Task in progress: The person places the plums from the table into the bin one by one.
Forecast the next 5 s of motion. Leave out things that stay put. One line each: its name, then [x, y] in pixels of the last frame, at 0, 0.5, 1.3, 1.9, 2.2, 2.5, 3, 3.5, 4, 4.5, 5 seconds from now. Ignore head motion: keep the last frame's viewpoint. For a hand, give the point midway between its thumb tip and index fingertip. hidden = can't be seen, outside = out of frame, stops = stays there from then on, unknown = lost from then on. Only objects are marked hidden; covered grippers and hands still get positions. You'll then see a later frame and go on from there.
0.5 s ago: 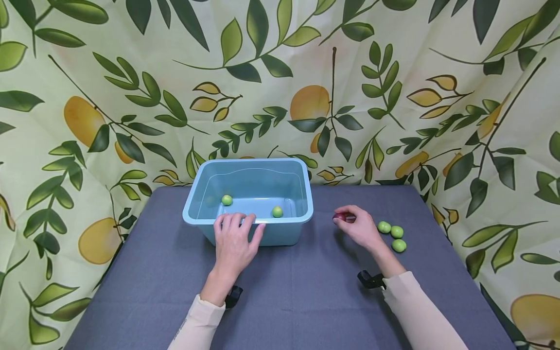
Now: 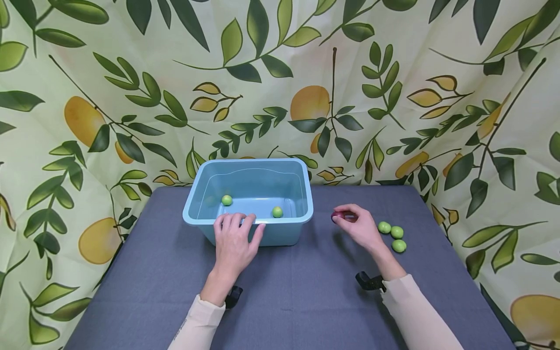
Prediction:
dark red plum: [337, 217] [334, 213] [330, 208] [324, 198] [316, 196] [308, 196] [299, 198] hidden hidden hidden hidden
right hand: [338, 215] [336, 212] [332, 206] [325, 196] [317, 194] [309, 195] [298, 198] [299, 199] [312, 203] [322, 205] [338, 205]

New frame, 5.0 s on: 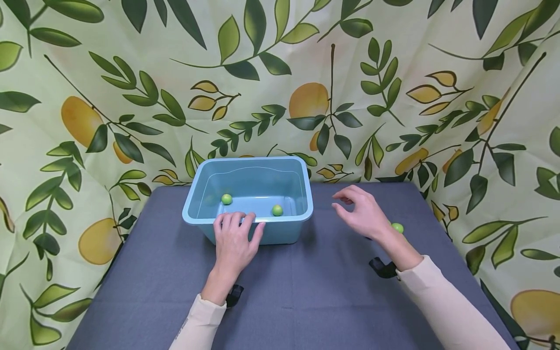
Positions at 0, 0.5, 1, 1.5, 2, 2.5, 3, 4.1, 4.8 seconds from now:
green plum: [371, 232] [371, 232] [371, 232] [371, 232] [370, 232] [368, 233] [366, 235] [354, 234] [345, 229]
right hand: [337, 203] [350, 210] [362, 218] [368, 227] [369, 232] [368, 236] [367, 237] [354, 233] [346, 228]

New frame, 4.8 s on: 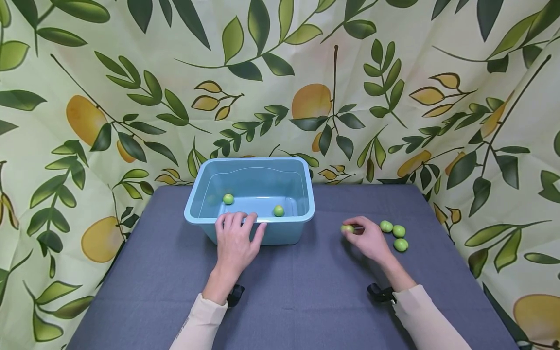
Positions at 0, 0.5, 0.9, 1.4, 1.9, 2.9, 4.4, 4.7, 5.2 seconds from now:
green plum: [347, 230] [344, 225] [341, 217] [337, 209] [328, 203] [307, 197] hidden hidden hidden
right hand: [348, 229] [344, 223] [343, 217] [338, 207] [328, 201] [307, 196] [313, 203] [321, 203] [334, 204]

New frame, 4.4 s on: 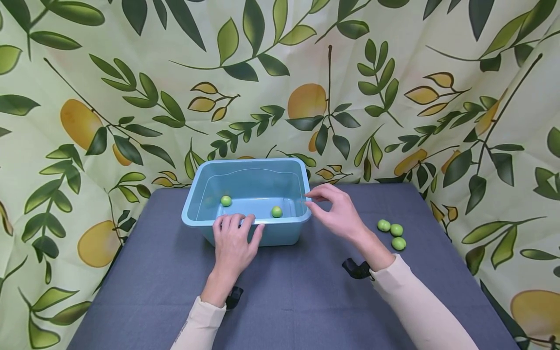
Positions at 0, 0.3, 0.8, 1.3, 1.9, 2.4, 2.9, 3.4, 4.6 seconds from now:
right hand: [309, 202] [317, 202] [331, 203] [349, 206] [371, 215] [384, 220] [392, 225] [396, 227] [400, 229]

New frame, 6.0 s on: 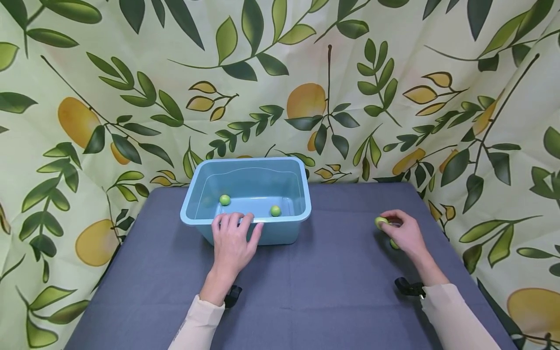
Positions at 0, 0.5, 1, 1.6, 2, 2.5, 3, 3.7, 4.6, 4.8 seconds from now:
green plum: [382, 223] [370, 218] [358, 211] [351, 202] [343, 196] [332, 194] [320, 193] [302, 196] [269, 215] [269, 215]
right hand: [385, 221] [374, 216] [363, 209] [356, 199] [348, 194] [337, 190] [323, 190] [304, 194] [300, 191] [304, 193]

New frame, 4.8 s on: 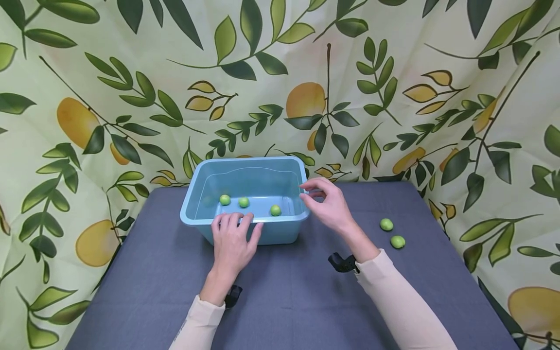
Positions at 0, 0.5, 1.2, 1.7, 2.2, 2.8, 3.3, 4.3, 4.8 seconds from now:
right hand: [303, 193] [312, 196] [327, 201] [337, 205] [347, 207] [361, 208] [371, 207] [385, 217] [387, 223]

